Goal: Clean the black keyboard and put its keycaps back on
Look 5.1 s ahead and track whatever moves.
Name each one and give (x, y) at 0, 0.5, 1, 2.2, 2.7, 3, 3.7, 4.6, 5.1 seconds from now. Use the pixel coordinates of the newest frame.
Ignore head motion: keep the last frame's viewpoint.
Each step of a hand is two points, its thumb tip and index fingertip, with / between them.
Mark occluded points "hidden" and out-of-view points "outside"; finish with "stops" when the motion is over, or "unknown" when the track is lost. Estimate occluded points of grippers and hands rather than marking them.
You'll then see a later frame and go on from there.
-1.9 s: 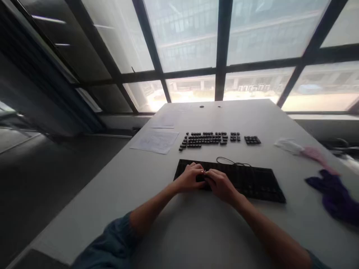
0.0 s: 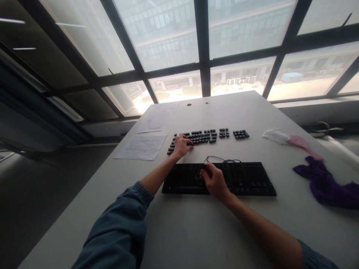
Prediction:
wire keycap puller with black handle: (204, 167) (211, 160) (201, 171) (205, 173) (211, 166) (209, 166) (208, 168) (208, 167) (213, 163)
black keycap: hidden hidden hidden hidden (201, 174) (194, 145) (192, 143) (193, 145) hidden
left hand: (192, 146)/(193, 144) (183, 148)/(185, 147) (190, 174)/(194, 173) (203, 184)/(203, 180) (201, 176)/(201, 172) (196, 147)/(196, 144) (192, 145)/(192, 141) (195, 146)/(196, 145) (191, 157)/(194, 158)
right hand: (202, 170)/(202, 172) (208, 163)/(208, 165) (202, 176)/(201, 179) (205, 176)/(204, 177) (207, 170)/(208, 171) (207, 170)/(207, 172) (207, 171)/(206, 172) (206, 171)/(206, 173) (211, 166)/(211, 169)

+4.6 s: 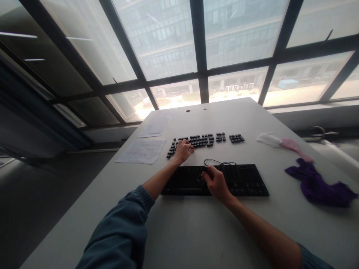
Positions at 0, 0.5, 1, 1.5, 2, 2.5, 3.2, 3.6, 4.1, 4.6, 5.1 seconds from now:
wire keycap puller with black handle: (205, 169) (209, 165) (200, 177) (204, 177) (206, 174) (210, 167) (210, 167) (213, 165) (210, 171) (205, 179) (209, 176)
black keycap: hidden hidden hidden hidden (203, 180) (201, 172) (195, 148) hidden hidden hidden hidden
left hand: (193, 150)/(194, 149) (189, 160)/(191, 161) (197, 180)/(200, 179) (204, 187)/(204, 185) (203, 183)/(204, 180) (200, 175)/(202, 170) (197, 149)/(196, 147) (193, 146)/(194, 146) (202, 174)/(203, 178) (206, 187)/(207, 182) (208, 188)/(206, 186)
right hand: (203, 172)/(203, 174) (207, 168)/(207, 170) (203, 181)/(200, 184) (204, 180)/(203, 182) (206, 176)/(205, 178) (209, 171)/(208, 172) (208, 171)/(208, 174) (210, 168)/(209, 169) (209, 174)/(208, 176) (207, 182)/(203, 184) (209, 179)/(207, 181)

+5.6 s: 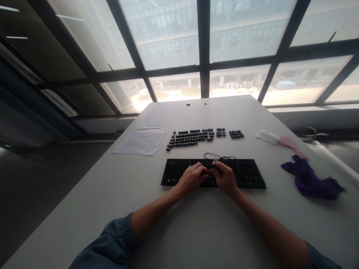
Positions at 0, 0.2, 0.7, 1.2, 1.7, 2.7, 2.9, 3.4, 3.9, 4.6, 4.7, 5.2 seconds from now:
wire keycap puller with black handle: (214, 166) (213, 165) (212, 162) (214, 161) (214, 161) (218, 158) (219, 159) (214, 166) (211, 170) (218, 167) (218, 166) (220, 163)
black keycap: (208, 173) (208, 172) (207, 171) (207, 171) (199, 140) hidden hidden hidden hidden hidden hidden hidden
black keycap: hidden hidden hidden hidden hidden hidden hidden hidden hidden (214, 173) (213, 172) (207, 157)
left hand: (208, 176)/(207, 173) (208, 176)/(207, 174) (209, 176)/(208, 168) (208, 178)/(211, 173) (200, 142)/(200, 141) (195, 148)/(196, 148) (203, 165)/(205, 166) (206, 170)/(208, 171) (212, 182)/(211, 176) (214, 177)/(214, 174) (213, 177)/(213, 170) (208, 160)/(209, 155)
right hand: (211, 169)/(211, 170) (211, 168)/(210, 169) (212, 167)/(211, 167) (212, 165)/(213, 166) (212, 165)/(211, 166) (216, 161)/(215, 162) (217, 162)/(216, 164) (214, 168)/(213, 171) (213, 174)/(210, 177) (217, 170)/(216, 171) (217, 169)/(216, 169) (218, 166)/(217, 167)

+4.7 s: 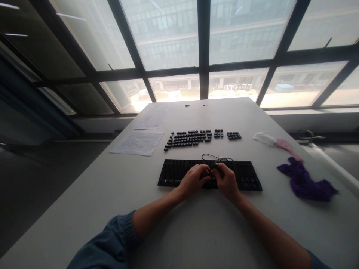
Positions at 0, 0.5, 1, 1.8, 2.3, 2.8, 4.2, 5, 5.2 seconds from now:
wire keycap puller with black handle: (215, 167) (217, 164) (215, 165) (215, 165) (224, 159) (231, 160) (231, 158) (236, 157) (243, 154)
black keycap: (210, 173) (204, 158) (201, 140) (206, 139) hidden hidden hidden hidden hidden
black keycap: hidden hidden hidden hidden hidden (219, 178) (208, 141) stops
left hand: (210, 178)/(210, 171) (205, 161)/(206, 156) (201, 144)/(202, 142) (207, 142)/(207, 141) (207, 148)/(207, 149) (220, 184)/(219, 178) (208, 143)/(209, 141) (199, 135)/(200, 138) (211, 159)/(212, 161)
right hand: (214, 170)/(213, 170) (215, 167)/(214, 168) (214, 168)/(213, 169) (214, 168)/(212, 168) (223, 161)/(221, 162) (228, 161)/(228, 164) (229, 159)/(228, 164) (233, 157)/(231, 161) (240, 155)/(239, 158)

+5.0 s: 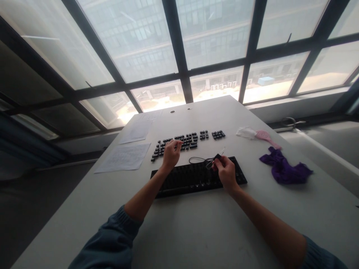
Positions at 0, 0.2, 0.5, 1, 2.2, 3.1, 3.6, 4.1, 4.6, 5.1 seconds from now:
wire keycap puller with black handle: (218, 157) (223, 153) (230, 159) (222, 164) (223, 167) (228, 160) (235, 157) (235, 162) (230, 168) (235, 164)
black keycap: hidden hidden hidden hidden (219, 173) (206, 143) stops
left hand: (181, 142)/(183, 144) (194, 164)/(196, 165) (211, 184)/(212, 181) (220, 183)/(218, 175) (219, 179)/(219, 170) (206, 143)/(207, 142) (202, 137)/(203, 136) (220, 173)/(227, 172) (231, 181)/(228, 176) (231, 177)/(231, 174)
right hand: (214, 158)/(214, 162) (220, 155)/(220, 157) (228, 161)/(228, 164) (221, 168)/(220, 168) (222, 169)/(222, 170) (226, 163)/(226, 166) (232, 159)/(232, 162) (233, 165)/(232, 166) (231, 170)/(229, 173) (233, 167)/(233, 169)

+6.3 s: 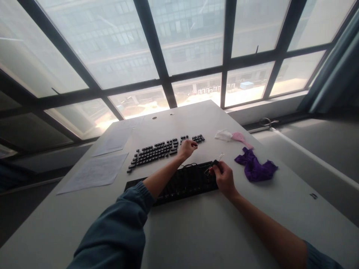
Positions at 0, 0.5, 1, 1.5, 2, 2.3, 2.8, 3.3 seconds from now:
wire keycap puller with black handle: (216, 163) (215, 163) (217, 163) (209, 171) (210, 173) (215, 170) (211, 168) (207, 176)
black keycap: hidden hidden hidden hidden hidden (210, 177) (202, 173) hidden
left hand: (197, 147)/(198, 145) (197, 146)/(197, 147) (195, 151)/(196, 153) (201, 174)/(203, 178) (211, 184)/(210, 182) (210, 181)/(209, 179) (200, 172)/(205, 172) (207, 184)/(209, 182)
right hand: (213, 164)/(213, 168) (212, 164)/(212, 168) (215, 165)/(214, 167) (209, 174)/(207, 176) (211, 175)/(209, 176) (213, 172)/(212, 174) (211, 171)/(209, 173) (208, 178)/(205, 182)

